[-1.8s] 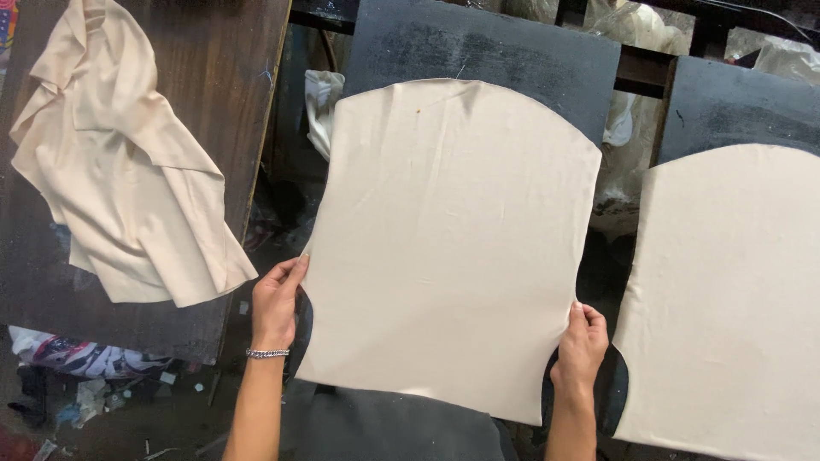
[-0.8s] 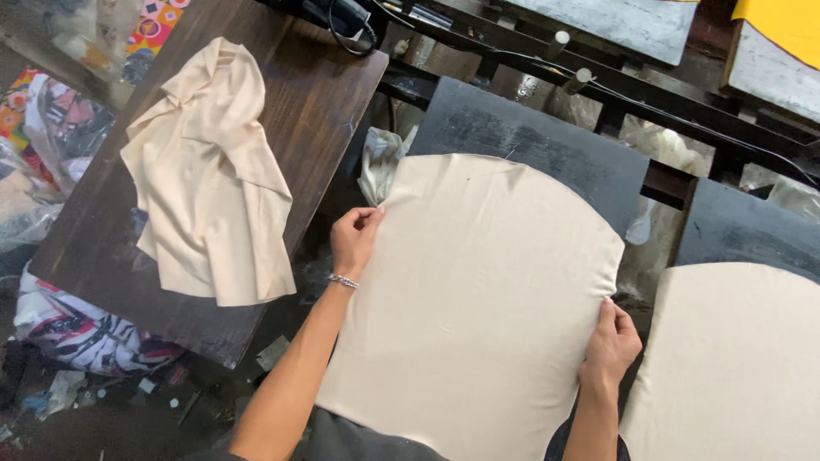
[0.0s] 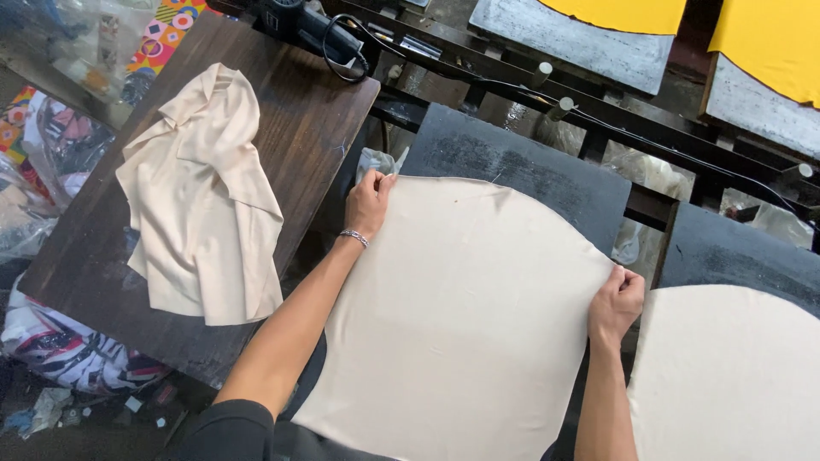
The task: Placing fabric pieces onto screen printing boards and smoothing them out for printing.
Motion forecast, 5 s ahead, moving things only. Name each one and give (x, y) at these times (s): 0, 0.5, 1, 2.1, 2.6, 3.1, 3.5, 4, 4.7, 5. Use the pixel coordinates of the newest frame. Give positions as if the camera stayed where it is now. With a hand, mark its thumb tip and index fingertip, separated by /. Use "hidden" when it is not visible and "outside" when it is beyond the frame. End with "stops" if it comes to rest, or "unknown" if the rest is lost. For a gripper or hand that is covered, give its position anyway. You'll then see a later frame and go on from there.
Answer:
left hand: (393, 174)/(384, 185) (392, 172)/(383, 182) (478, 242)/(490, 222) (498, 215)/(515, 191) (468, 212)/(473, 184) (446, 192)/(434, 157) (445, 193)/(431, 156) (443, 333)/(431, 292) outside/(326, 452) outside/(317, 457)
right hand: (622, 267)/(618, 274) (623, 268)/(617, 273) (494, 259)/(499, 234) (493, 228)/(503, 196) (480, 229)/(503, 203) (429, 284)/(459, 245) (416, 324)/(456, 285) (449, 364)/(499, 350) (364, 445)/(413, 417) (402, 460)/(461, 457)

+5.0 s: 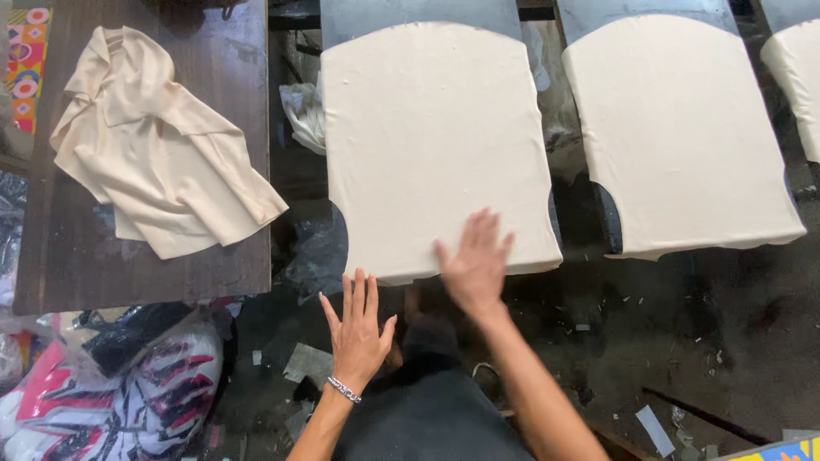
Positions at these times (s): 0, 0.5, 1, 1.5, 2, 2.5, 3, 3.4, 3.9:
left hand: (393, 316)/(374, 274) (395, 315)/(372, 270) (396, 319)/(375, 267) (413, 255)/(388, 218) (406, 114)/(368, 93) (376, 66)/(333, 47) (351, 151)/(316, 149) (326, 147)/(340, 158) (318, 157)/(326, 163)
right hand: (441, 241)/(482, 210) (491, 238)/(529, 216) (463, 226)/(508, 202) (471, 199)/(518, 183) (474, 81)/(519, 70) (462, 45)/(498, 25) (402, 227)/(424, 181) (344, 149)/(365, 124) (312, 126)/(333, 105)

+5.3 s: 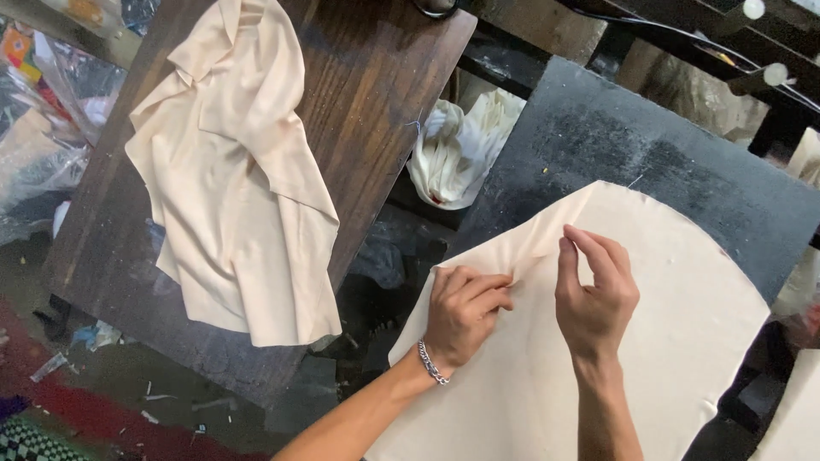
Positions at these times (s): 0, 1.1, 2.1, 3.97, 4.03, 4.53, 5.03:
beige fabric panel: (570, 352) (572, 348) (572, 378) outside outside outside outside
left hand: (498, 293)/(507, 309) (506, 285)/(514, 303) (501, 284)/(515, 286) outside outside outside outside
right hand: (567, 244)/(567, 232) (610, 152)/(612, 161) outside outside outside outside outside

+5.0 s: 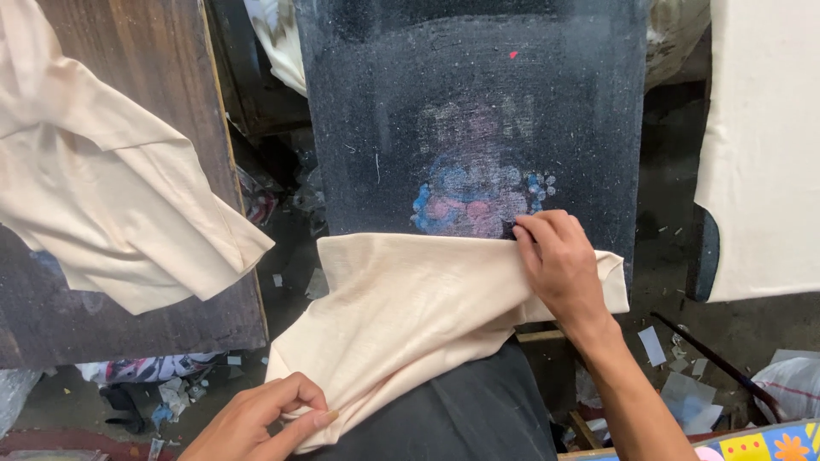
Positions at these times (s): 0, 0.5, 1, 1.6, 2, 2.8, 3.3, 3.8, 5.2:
beige fabric panel: (416, 320) (427, 317) (436, 310) (429, 307) (431, 306) (433, 307) (437, 309) (436, 306) (433, 336)
left hand: (328, 410)/(320, 422) (333, 396)/(325, 409) (318, 372)/(320, 386) (315, 385)/(315, 394) (319, 381)/(321, 387) (321, 380)/(320, 388) (325, 375)/(327, 381) (327, 370)/(331, 378) outside
right hand: (520, 231)/(521, 218) (524, 219)/(529, 233) (710, 239)/(737, 234) (538, 198)/(537, 192) (542, 200)/(542, 193) (717, 173)/(685, 202) (539, 200)/(540, 185) (534, 191)/(540, 197) (687, 211)/(681, 214)

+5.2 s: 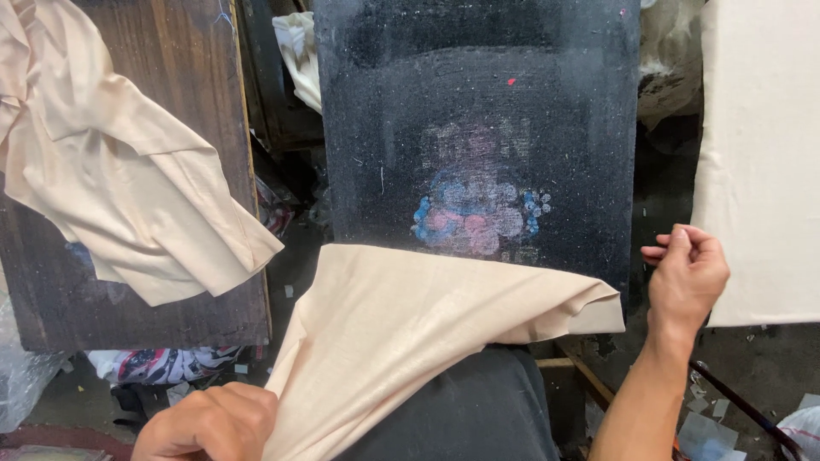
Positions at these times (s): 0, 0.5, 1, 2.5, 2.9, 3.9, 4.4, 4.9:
beige fabric panel: (416, 327) (417, 323) (414, 323) (399, 324) (394, 319) (382, 324) (377, 328) (382, 321)
left hand: outside outside (251, 459)/(254, 457) (253, 428)/(247, 436) (253, 427)/(250, 431) (256, 429)/(253, 435) (260, 433)/(254, 437) (267, 422)/(260, 429)
right hand: (679, 230)/(674, 233) (624, 220)/(613, 212) (531, 212)/(537, 213) (485, 217)/(547, 180) (479, 186)/(536, 143) (496, 82)/(495, 81) (506, 88)/(505, 82) (492, 75)/(498, 84)

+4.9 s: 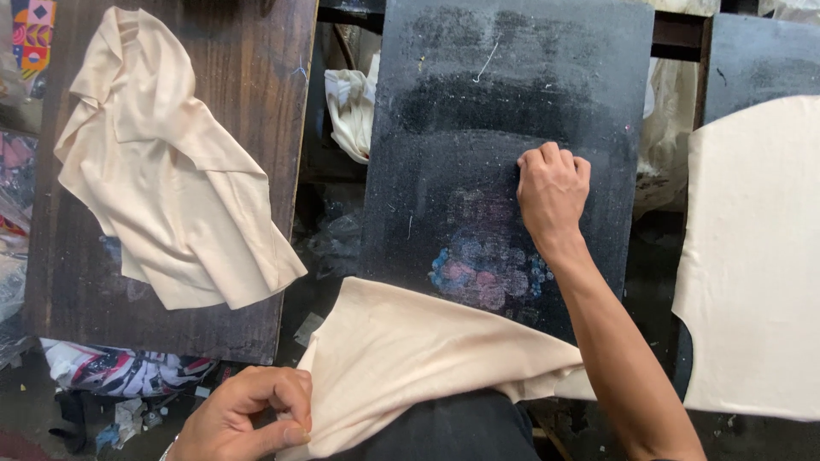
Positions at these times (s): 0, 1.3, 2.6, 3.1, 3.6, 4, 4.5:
beige fabric panel: (420, 352) (420, 358) (413, 360) (413, 356) (411, 353) (454, 347) (454, 347)
left hand: (311, 429)/(301, 436) (304, 440)/(294, 447) (297, 433)/(293, 439) (293, 423)/(285, 433) (297, 369)/(294, 381) (374, 233)/(371, 211) (384, 222)/(386, 209)
right hand: (522, 158)/(526, 166) (522, 164)/(532, 170) (489, 164)/(495, 170) (494, 167)/(494, 170) (511, 179)/(517, 190) (567, 249)/(566, 261) (635, 314)/(632, 318)

